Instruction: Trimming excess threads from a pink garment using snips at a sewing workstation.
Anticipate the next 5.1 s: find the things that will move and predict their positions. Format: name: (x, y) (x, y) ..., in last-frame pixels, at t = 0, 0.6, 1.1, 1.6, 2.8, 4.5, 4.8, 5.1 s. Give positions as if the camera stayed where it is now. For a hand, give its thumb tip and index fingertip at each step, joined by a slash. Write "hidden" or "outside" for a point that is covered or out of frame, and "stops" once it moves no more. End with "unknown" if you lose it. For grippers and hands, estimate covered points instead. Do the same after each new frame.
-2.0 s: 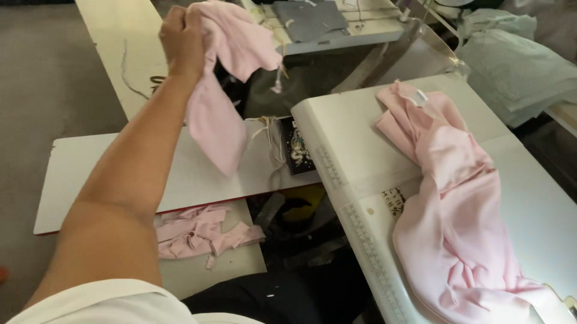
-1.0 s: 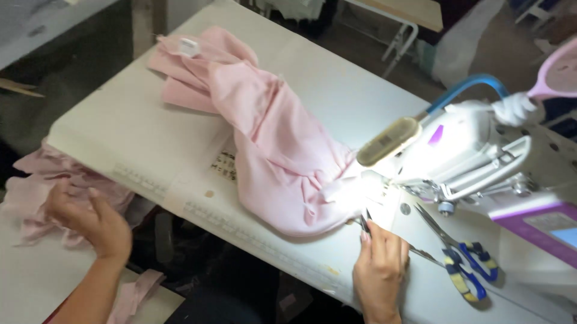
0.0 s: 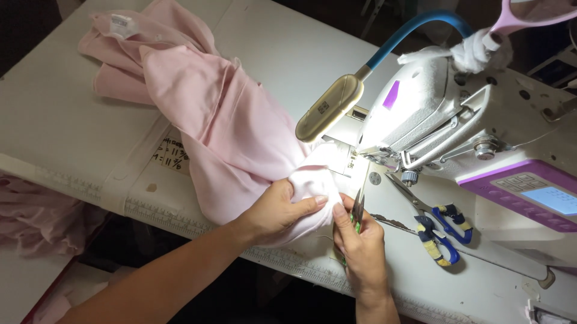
pink garment with white label: (225, 124) (225, 126) (225, 127) (223, 128) hidden (235, 102) (226, 114) (223, 123)
green thread snips: (356, 216) (346, 228) (343, 225) (342, 224) hidden hidden (356, 227) (340, 227)
left hand: (327, 202)/(334, 177) (318, 207)/(323, 196) stops
right hand: (336, 210)/(336, 195) (334, 222)/(344, 204) stops

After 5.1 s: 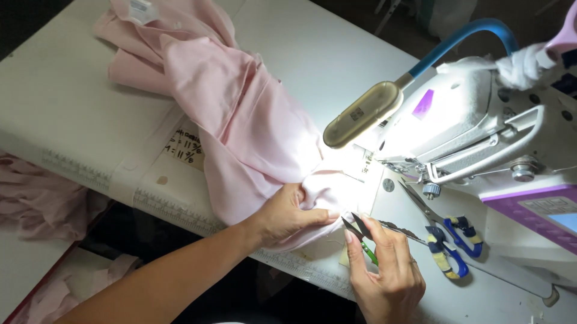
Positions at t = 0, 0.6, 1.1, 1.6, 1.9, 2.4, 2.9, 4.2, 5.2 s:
pink garment with white label: (243, 121) (232, 120) stops
green thread snips: (364, 243) (349, 244) (347, 242) (349, 237) (348, 233) (365, 247) (356, 244) (351, 255) (374, 241)
left hand: (340, 215)/(331, 209) (327, 213)/(335, 200) (326, 214)/(333, 205) (327, 213)/(332, 204) (326, 210)/(330, 209) (329, 209)/(330, 205) (328, 210)/(330, 197) (325, 215)/(318, 216) (317, 200)/(318, 210)
right hand: (352, 229)/(366, 218) (340, 231)/(352, 221) (338, 230)/(350, 220) (332, 237)/(340, 216) (330, 234)/(338, 213) (331, 235)/(348, 211) (336, 226)/(335, 229) (357, 255)/(339, 235) (368, 234)/(360, 222)

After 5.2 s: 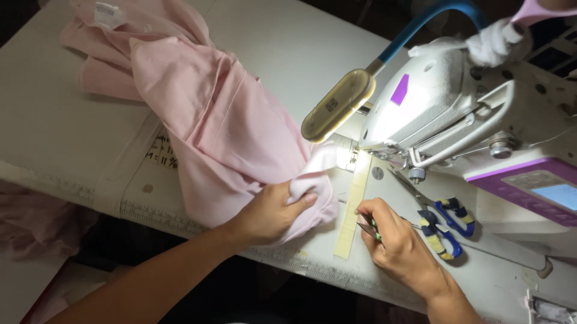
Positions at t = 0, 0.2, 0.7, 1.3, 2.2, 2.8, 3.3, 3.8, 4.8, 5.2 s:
pink garment with white label: (224, 121) (220, 121) (220, 120) (221, 122) (209, 112) (238, 159) (213, 125) (217, 120) stops
green thread snips: (373, 231) (367, 229) (349, 235) (347, 229) (364, 211) (355, 218) (347, 225) (347, 228) (343, 224) (344, 228)
left hand: (314, 194)/(316, 204) (318, 190)/(318, 200) (313, 207)/(318, 194) (312, 210)/(315, 206) (310, 190)/(316, 185) (301, 220)/(300, 205) (315, 213)/(317, 201) (313, 203)/(315, 200) (314, 203)/(310, 205) (313, 205)/(313, 201)
right hand: (367, 224)/(359, 214) (342, 223)/(340, 207) (339, 229)/(331, 227) (326, 226)/(323, 234) (346, 200)/(346, 196) (325, 210)/(328, 196) (327, 211)/(334, 189) (332, 218)/(348, 205) (333, 217)/(345, 206) (329, 220)/(342, 207)

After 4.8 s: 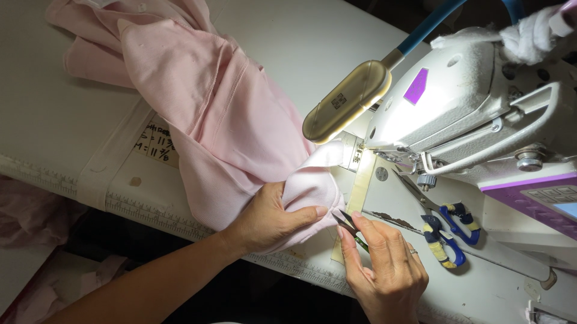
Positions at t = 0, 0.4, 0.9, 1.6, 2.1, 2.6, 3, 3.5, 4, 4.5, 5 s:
green thread snips: (355, 233) (356, 238) (357, 232) (356, 232) (350, 229) (348, 226) (410, 256) (359, 246) (376, 245) (374, 239) (372, 234)
left hand: (324, 209)/(319, 211) (322, 211)/(322, 206) (323, 212)/(324, 206) (323, 211)/(324, 207) (319, 211)/(318, 211) (321, 212)/(325, 200) (320, 210)/(327, 187) (327, 220)/(317, 219) (321, 217)/(323, 216) (318, 216)/(322, 208) (315, 208)/(318, 202)
right hand: (344, 225)/(358, 214) (339, 228)/(354, 215) (337, 230)/(347, 212) (338, 229)/(349, 212) (333, 230)/(340, 210) (333, 230)/(340, 211) (423, 255)/(417, 220) (356, 231)/(342, 220) (348, 233)/(345, 234) (331, 256)/(314, 218) (353, 203)/(337, 199)

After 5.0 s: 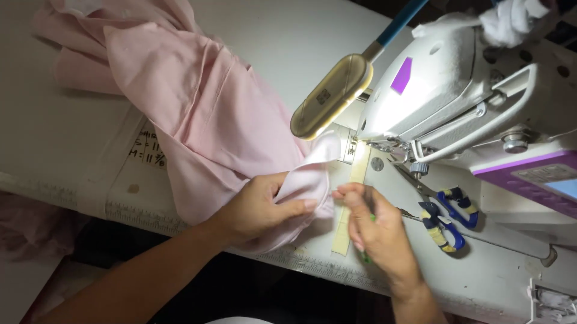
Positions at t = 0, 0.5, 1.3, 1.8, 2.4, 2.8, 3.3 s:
pink garment with white label: (215, 119) (218, 120) (216, 122) (220, 122) (216, 137) (223, 125) (215, 119)
green thread snips: (370, 229) (360, 216) (355, 220) (353, 222) (363, 226) (372, 223) (395, 186)
left hand: (312, 206)/(315, 200) (319, 202)/(314, 213) (317, 200)/(310, 213) (317, 198)/(316, 211) (320, 226)/(314, 221) (325, 207)/(323, 218) (315, 195)/(318, 213)
right hand: (350, 199)/(335, 196) (329, 204)/(327, 193) (324, 213)/(328, 192) (328, 212)/(327, 192) (356, 200)/(341, 189) (373, 206)/(366, 184) (378, 210)/(393, 191)

